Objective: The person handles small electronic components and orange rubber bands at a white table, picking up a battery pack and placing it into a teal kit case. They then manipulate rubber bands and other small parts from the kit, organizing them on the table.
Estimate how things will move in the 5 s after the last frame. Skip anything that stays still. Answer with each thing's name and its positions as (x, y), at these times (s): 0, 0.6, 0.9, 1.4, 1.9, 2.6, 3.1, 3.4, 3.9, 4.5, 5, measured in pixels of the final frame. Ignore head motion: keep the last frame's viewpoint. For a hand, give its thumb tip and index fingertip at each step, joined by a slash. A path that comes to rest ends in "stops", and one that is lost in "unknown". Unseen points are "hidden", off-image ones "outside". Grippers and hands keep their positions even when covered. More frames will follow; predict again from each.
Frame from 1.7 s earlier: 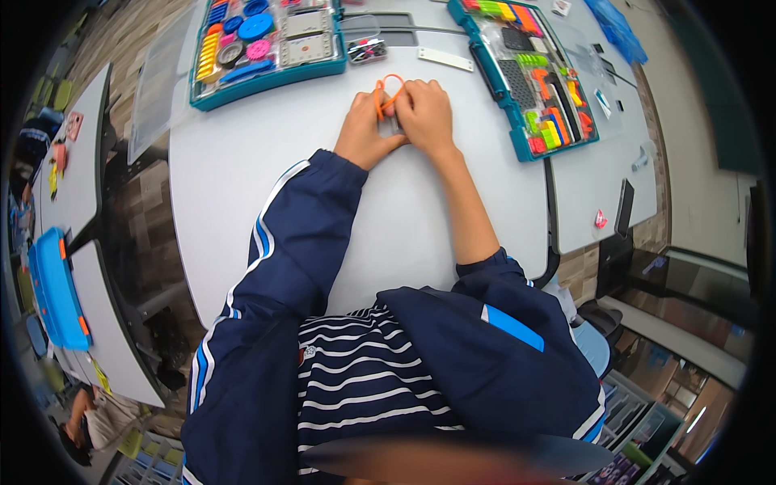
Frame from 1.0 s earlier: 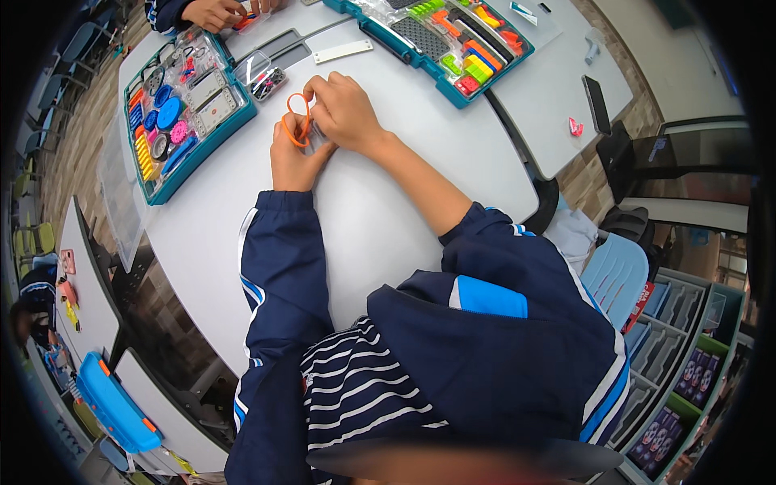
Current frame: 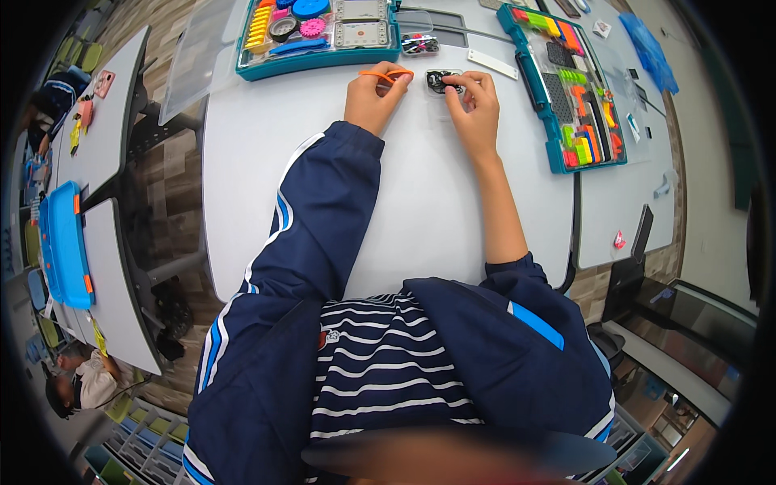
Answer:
small clear plastic box: (443, 82) (422, 93) stops
orange rubber band: (398, 74) (420, 73) (427, 78) (427, 90) (426, 84) (427, 82) (424, 76) (418, 71) (420, 74) (422, 72) (418, 80)
orange rubber band: (376, 75) (375, 72) (392, 80) (392, 83) (373, 74) (390, 75) (385, 70) (384, 66) (391, 69) (391, 70) (380, 64)
left hand: (408, 78)/(406, 76) (404, 64)/(420, 76) (424, 86)/(430, 93) (421, 90)/(415, 100) (410, 75)/(407, 76) (422, 78)/(420, 78) (415, 75)/(418, 73) (416, 73)/(418, 69) (419, 75)/(420, 78) (433, 82)/(419, 77) (416, 72)/(411, 72)
right hand: (449, 90)/(447, 80) (448, 97)/(447, 80) (442, 93)/(441, 74) (438, 94)/(436, 87) (443, 91)/(442, 88) (431, 94)/(431, 86) (427, 87)/(427, 78) (426, 82)/(426, 69) (425, 81)/(427, 73) (430, 71)/(428, 69) (425, 77)/(426, 74)

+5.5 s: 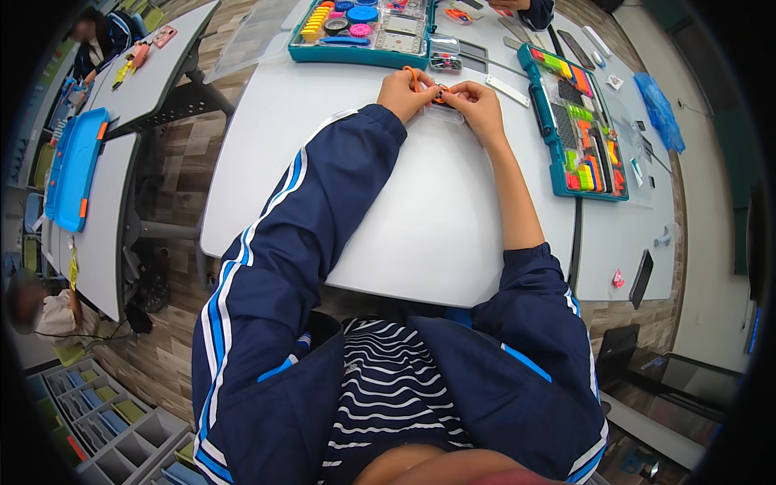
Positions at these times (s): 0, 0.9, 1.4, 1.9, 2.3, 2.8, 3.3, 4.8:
small clear plastic box: (443, 101) (431, 102) (431, 102) (434, 107) (433, 105) (433, 101) (433, 104) (430, 112)
orange rubber band: (412, 76) (407, 73) (421, 60) (435, 102) (436, 92) (432, 93) (435, 97) (429, 105)
left hand: (439, 91)/(432, 90) (428, 88)/(426, 86) (420, 55)/(422, 61) (434, 84)/(427, 77) (430, 92)/(427, 82) (430, 88)/(426, 83) (435, 93)/(424, 90) (430, 94)/(426, 89)
right hand: (442, 96)/(446, 93) (440, 101)/(431, 89) (435, 100)/(427, 92) (434, 103)/(433, 91) (436, 103)/(434, 91) (436, 102)/(435, 91) (442, 103)/(437, 95) (448, 103)/(439, 101)

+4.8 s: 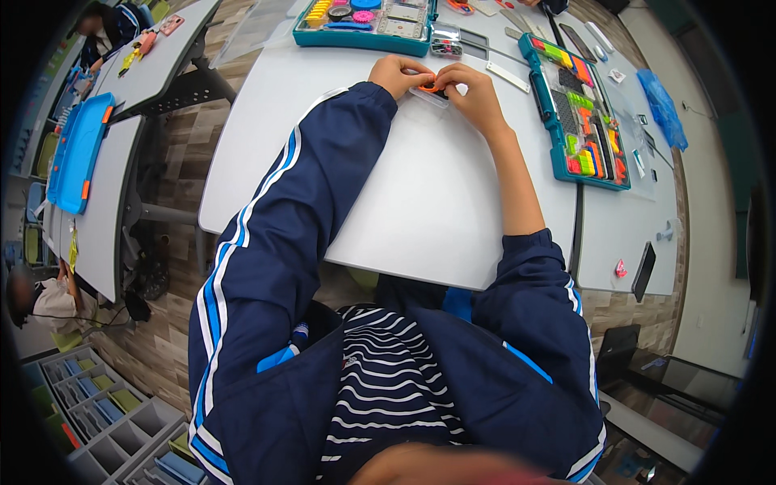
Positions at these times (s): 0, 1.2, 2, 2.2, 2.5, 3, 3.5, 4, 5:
left hand: (431, 79)/(428, 74) (408, 79)/(418, 71) (431, 75)/(436, 73) (432, 75)/(434, 72) (427, 74)/(428, 67) (427, 79)/(430, 71) (418, 80)/(429, 75) (428, 85)/(434, 78) (432, 83)/(435, 67)
right hand: (448, 86)/(439, 84) (461, 100)/(439, 83) (456, 101)/(433, 84) (453, 104)/(434, 86) (438, 100)/(434, 86) (445, 84)/(442, 79) (447, 84)/(449, 72) (449, 87)/(447, 66) (449, 88)/(445, 73)

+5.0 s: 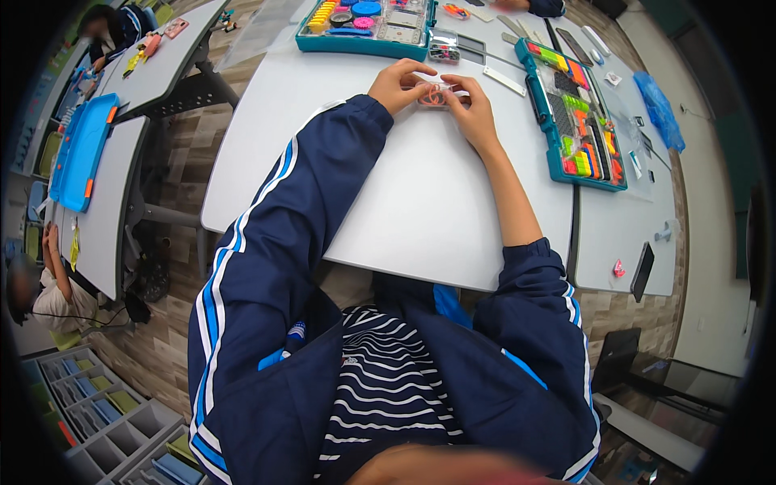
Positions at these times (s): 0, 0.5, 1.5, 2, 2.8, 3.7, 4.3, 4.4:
small clear plastic box: (433, 95) (433, 97) (423, 90) (409, 84) (423, 93) (472, 82) stops
long white plastic plate: (504, 80) (504, 80) (504, 80) (492, 81) (657, 144) (640, 133) (623, 133) (613, 145)
left hand: (430, 88)/(433, 72) (436, 101)/(431, 85) (418, 98)/(412, 85) (402, 93)/(407, 72) (407, 105)/(421, 82) (536, 92)/(523, 83) stops
right hand: (447, 92)/(443, 77) (447, 93)/(440, 84) (461, 100)/(467, 88) (495, 96)/(499, 87) (647, 139)/(644, 144) (634, 145)/(630, 149) (621, 147)/(622, 148) (617, 161)/(619, 161)

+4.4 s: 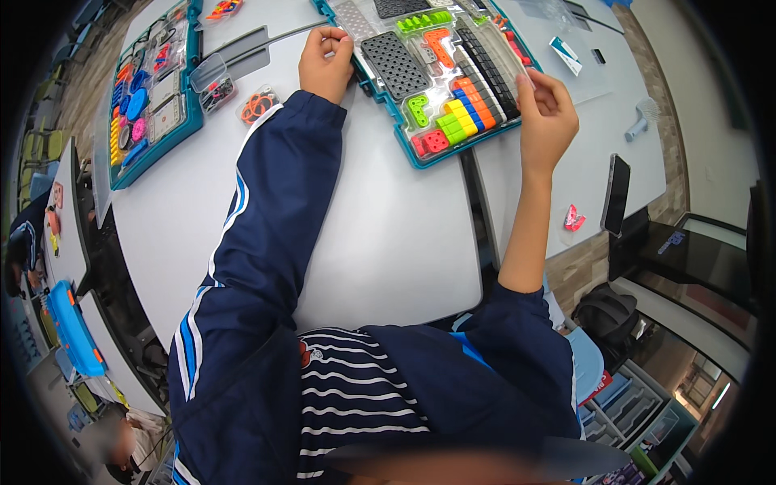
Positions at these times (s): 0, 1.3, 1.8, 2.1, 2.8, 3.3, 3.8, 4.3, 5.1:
long white plastic plate: (509, 58) (519, 70) (523, 60) (476, 52) (368, 59) (462, 45) (518, 60) (555, 88) (531, 91)
left hand: (351, 40)/(346, 36) (345, 39)/(341, 38) (355, 40)/(346, 38) (343, 38)/(342, 34) (346, 40)/(342, 34) (361, 40)/(342, 34) (359, 49)/(341, 37) (302, 85)/(288, 71) (280, 103)/(265, 106)
right hand: (526, 77)/(532, 73) (530, 99)/(536, 90) (543, 96)/(547, 89) (485, 90)/(492, 82) (399, 86)/(401, 74) (486, 78)/(489, 70) (542, 98)/(543, 85) (590, 129)/(588, 115) (582, 126)/(577, 107)

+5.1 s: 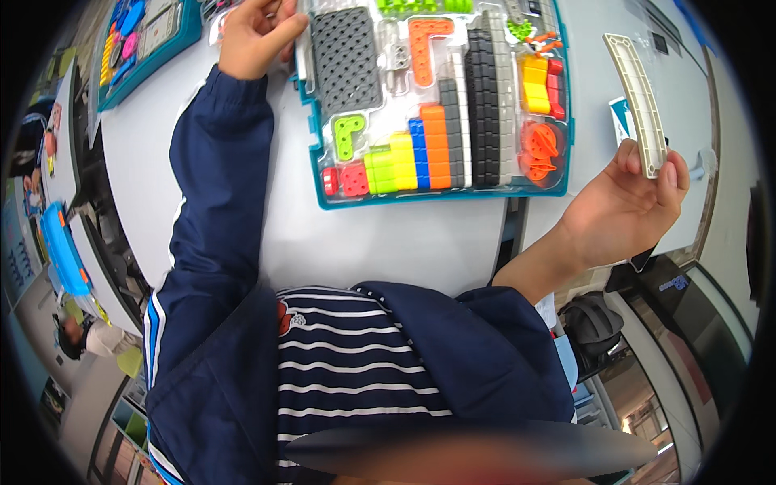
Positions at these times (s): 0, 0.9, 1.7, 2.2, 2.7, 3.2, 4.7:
long white plastic plate: (638, 104) (472, 111) (473, 121) (476, 115) (474, 109) (496, 134) (533, 9)
light gray perforated beam: (462, 119) (462, 119) (462, 119) (462, 119) (462, 119) (461, 99) outside
left hand: (300, 17)/(280, 18) (305, 14)/(285, 15) (308, 11)/(286, 13) (320, 9)/(305, 8) (328, 8)/(316, 3) (328, 14)/(310, 11) (309, 8)/outside
right hand: (677, 177)/(677, 150) (477, 158)/(475, 133) (484, 171)/(485, 125) (492, 123)/(487, 97) (477, 104)/(479, 67) (475, 167)/(475, 95) (521, 12)/(536, 12)

